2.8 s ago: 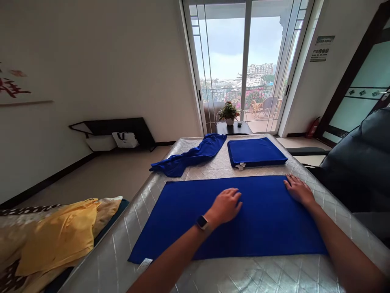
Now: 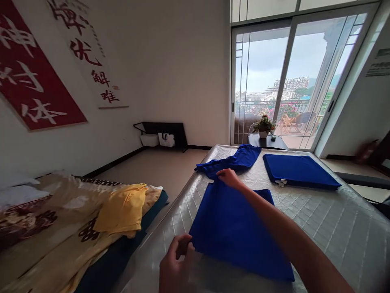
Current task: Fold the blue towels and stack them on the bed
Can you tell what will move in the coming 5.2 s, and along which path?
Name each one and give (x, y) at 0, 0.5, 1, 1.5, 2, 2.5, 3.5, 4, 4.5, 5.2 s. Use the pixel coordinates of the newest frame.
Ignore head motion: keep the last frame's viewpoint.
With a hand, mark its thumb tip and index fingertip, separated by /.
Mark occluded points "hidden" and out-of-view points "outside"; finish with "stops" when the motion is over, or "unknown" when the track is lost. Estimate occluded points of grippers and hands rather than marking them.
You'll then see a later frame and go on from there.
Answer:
blue towel: (238, 230) (231, 224) (245, 227) (294, 209) (317, 216) outside (267, 232) (272, 225) (305, 250) (281, 180)
left hand: (194, 241)/(191, 239) (188, 239)/(189, 237) (193, 233)/(196, 233) (242, 185)/(228, 172) (275, 161)/(253, 156) (389, 232)/outside (221, 234)/(223, 233) (224, 232)/(221, 228) (235, 197)/(230, 188) (235, 181)/(229, 179)
right hand: (218, 178)/(214, 176) (212, 185)/(209, 183) (242, 179)/(239, 177) outside/(380, 160) outside outside unknown

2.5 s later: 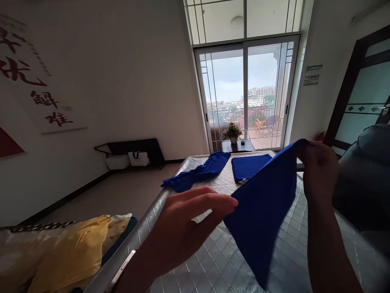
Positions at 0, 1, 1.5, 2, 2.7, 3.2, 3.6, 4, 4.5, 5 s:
blue towel: (265, 208) (226, 235) (223, 227) (231, 242) (228, 183) (229, 224) (226, 233) stops
left hand: (227, 211)/(236, 206) (172, 251)/(177, 249) (169, 247)/(171, 244) (160, 210)/(164, 202) (177, 193)/(179, 191) (184, 245)/(188, 246) (177, 261)/(184, 260) (228, 236)/(232, 229) (229, 248)/(227, 226) (199, 257)/(195, 235)

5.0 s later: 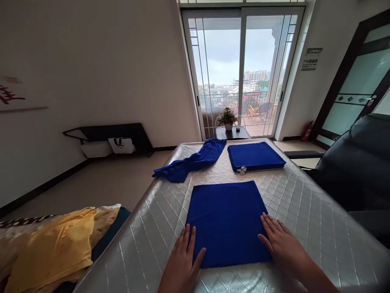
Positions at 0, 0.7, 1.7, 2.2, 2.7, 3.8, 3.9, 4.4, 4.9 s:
left hand: (201, 249)/(195, 227) (251, 215)/(246, 198) (203, 212)/(196, 199) (209, 207)/(201, 196) (247, 191)/(243, 183) (205, 192)/(199, 184) (206, 190)/(199, 183) (252, 190)/(247, 183) (204, 191)/(199, 184)
right hand: (257, 234)/(258, 217) (248, 206)/(251, 194) (244, 193)/(246, 183) unknown

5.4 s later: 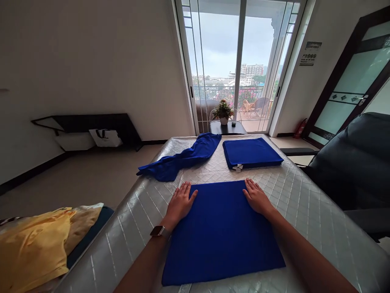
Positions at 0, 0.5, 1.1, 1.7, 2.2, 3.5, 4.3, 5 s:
left hand: (196, 192)/(190, 183) (198, 190)/(190, 183) (250, 193)/(246, 183) (195, 195)/(188, 186) (196, 196)/(189, 186) (254, 195)/(247, 186) (199, 195)/(189, 185) (199, 194)/(189, 185)
right hand: (243, 189)/(245, 180) (244, 190)/(245, 180) (246, 191)/(244, 181) (244, 191)/(245, 181) (244, 191)/(244, 181) (247, 197)/(246, 186) (245, 196)/(246, 185) (244, 190)/(246, 180)

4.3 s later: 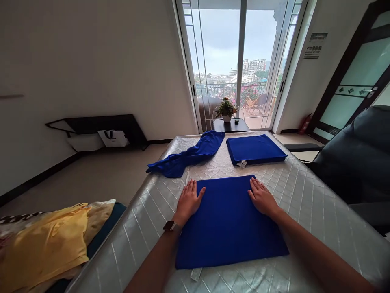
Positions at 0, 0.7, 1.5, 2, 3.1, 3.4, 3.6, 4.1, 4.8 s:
left hand: (205, 189)/(195, 181) (205, 189)/(195, 181) (239, 189)/(232, 179) (209, 189)/(200, 180) (224, 186)/(213, 177) (257, 197)/(250, 185) (235, 198)/(227, 186) (207, 202)/(197, 190) (231, 209)/(223, 192)

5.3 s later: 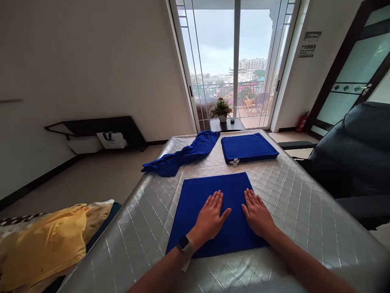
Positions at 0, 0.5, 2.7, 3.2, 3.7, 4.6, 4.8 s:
blue towel: (218, 212) (218, 212) (214, 213) (241, 224) (267, 209) (247, 143) (247, 142)
left hand: (229, 211)/(223, 194) (198, 218)/(191, 200) unknown
right hand: (242, 205)/(244, 192) (242, 205)/(244, 192) (272, 227)/(261, 224) (337, 225)/(327, 211) (331, 162)/(325, 156) (274, 151)/(270, 149) (275, 148)/(272, 146)

